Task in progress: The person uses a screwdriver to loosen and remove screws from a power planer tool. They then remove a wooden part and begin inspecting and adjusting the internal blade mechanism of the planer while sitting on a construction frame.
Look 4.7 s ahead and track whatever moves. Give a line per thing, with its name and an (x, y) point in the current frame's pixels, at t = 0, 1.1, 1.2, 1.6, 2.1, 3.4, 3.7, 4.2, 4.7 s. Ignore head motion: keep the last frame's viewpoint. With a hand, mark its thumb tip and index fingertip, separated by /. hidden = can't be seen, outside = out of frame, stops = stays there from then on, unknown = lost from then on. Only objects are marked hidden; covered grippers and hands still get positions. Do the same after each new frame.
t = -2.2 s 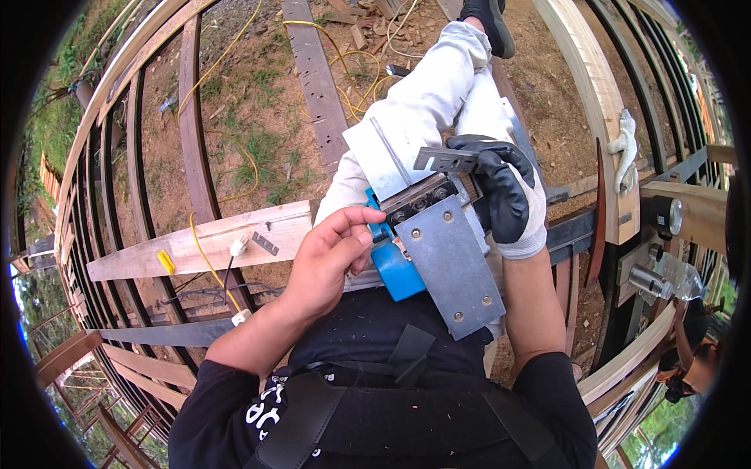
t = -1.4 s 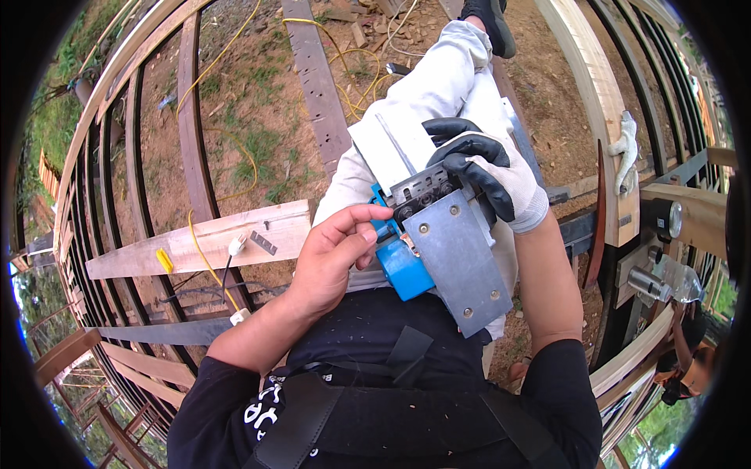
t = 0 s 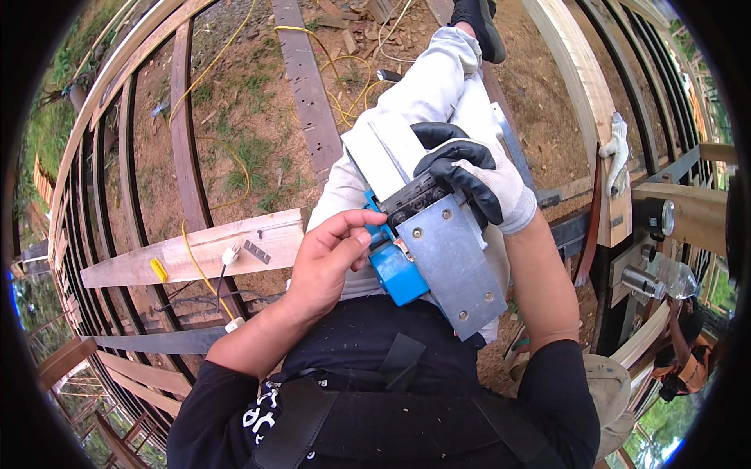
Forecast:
right hand: (441, 170)/(425, 165) (447, 168)/(430, 167) (446, 171)/(430, 168) (455, 177)/(437, 164) (450, 179)/(435, 148) (446, 175)/(430, 141) (461, 187)/(436, 141) (450, 192)/(435, 143) (441, 188)/(431, 142)

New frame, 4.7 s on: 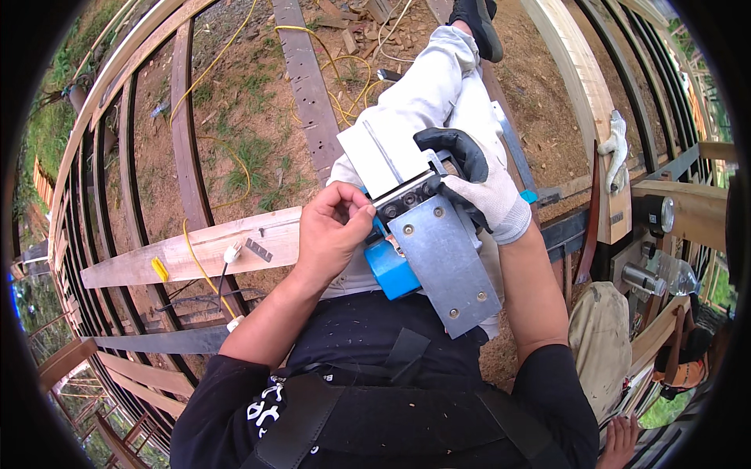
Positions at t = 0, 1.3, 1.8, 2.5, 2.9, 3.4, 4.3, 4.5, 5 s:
small dark bolt: (261, 231) (261, 231) (296, 202) (320, 192) (377, 182) (404, 191) hidden hidden hidden
left hand: (372, 208)/(365, 206) (270, 232)/(263, 230) (300, 211)/(300, 196) (317, 200)/(336, 177) (375, 190)/(382, 176) (383, 193)/(402, 184) (386, 198)/(407, 184) (395, 203)/(417, 190) (389, 203)/(406, 188)
right hand: (440, 183)/(430, 138) (439, 175)/(425, 132) (429, 175)/(417, 133) (428, 172)/(419, 132) (424, 174)/(417, 130) (425, 172)/(417, 135) (426, 173)/(418, 133) (421, 171)/(415, 135) (420, 172)/(414, 138)

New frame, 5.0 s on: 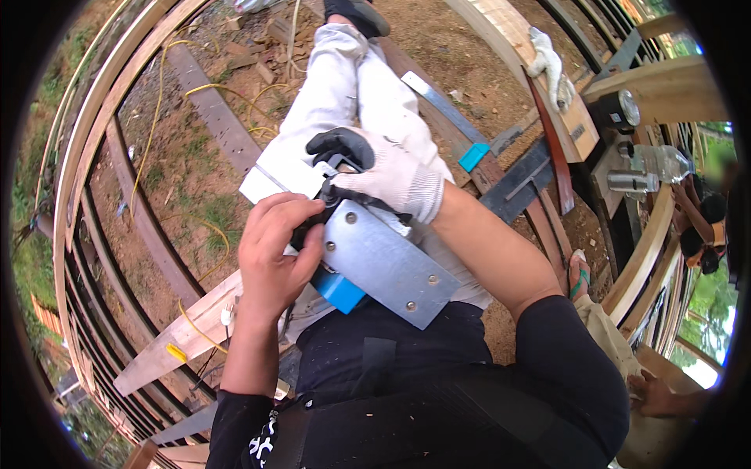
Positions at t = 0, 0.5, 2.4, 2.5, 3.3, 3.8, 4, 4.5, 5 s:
left hand: (313, 226)/(317, 207) (313, 226)/(312, 209) (311, 221)/(308, 199) (310, 221)/(310, 199) (313, 221)/(311, 198) (327, 228)/(312, 200) (324, 220)/(302, 212) (309, 223)/(315, 206) (319, 221)/(311, 208)
right hand: (331, 183)/(316, 153) (336, 182)/(315, 150) (331, 167)/(317, 145) (331, 165)/(317, 144) (337, 163)/(320, 144) (338, 164)/(321, 146) (339, 161)/(320, 142) (332, 163)/(317, 143) (337, 159)/(323, 142)

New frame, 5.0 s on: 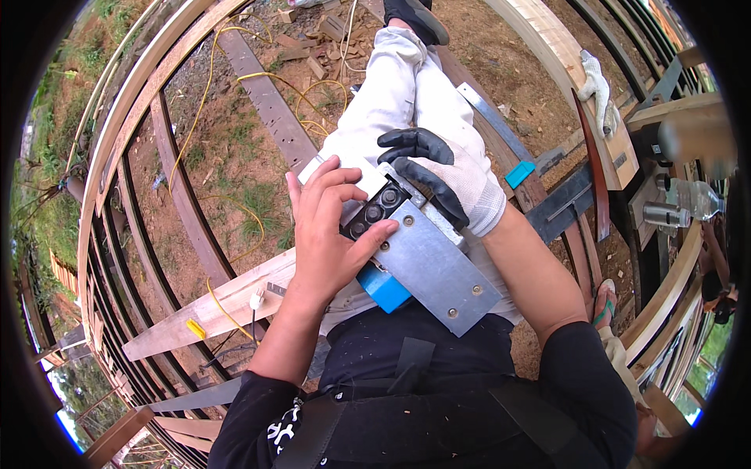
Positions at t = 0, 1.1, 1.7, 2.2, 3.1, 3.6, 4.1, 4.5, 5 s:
left hand: (376, 217)/(371, 204) (376, 225)/(359, 212) (367, 233)/(367, 206) (367, 226)/(361, 215) (366, 224)/(359, 198) (350, 218)/(345, 208) (354, 219)/(350, 213) (348, 220)/(360, 211) (367, 224)/(358, 219)
right hand: (403, 160)/(389, 141) (441, 125)/(404, 132) (430, 140)/(404, 134) (428, 143)/(406, 135) (411, 162)/(403, 144) (411, 141)/(396, 134) (408, 137)/(396, 135) (417, 141)/(398, 134) (416, 172)/(405, 143)

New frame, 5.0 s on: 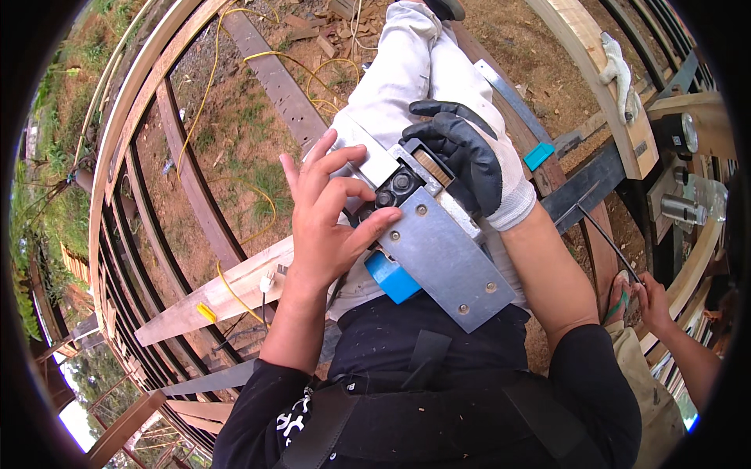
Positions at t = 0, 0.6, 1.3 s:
left hand: (381, 205)/(371, 200) (372, 203)/(388, 182) (369, 200)/(378, 194)
right hand: (434, 150)/(421, 119) (455, 116)/(426, 110) (444, 127)/(422, 113)

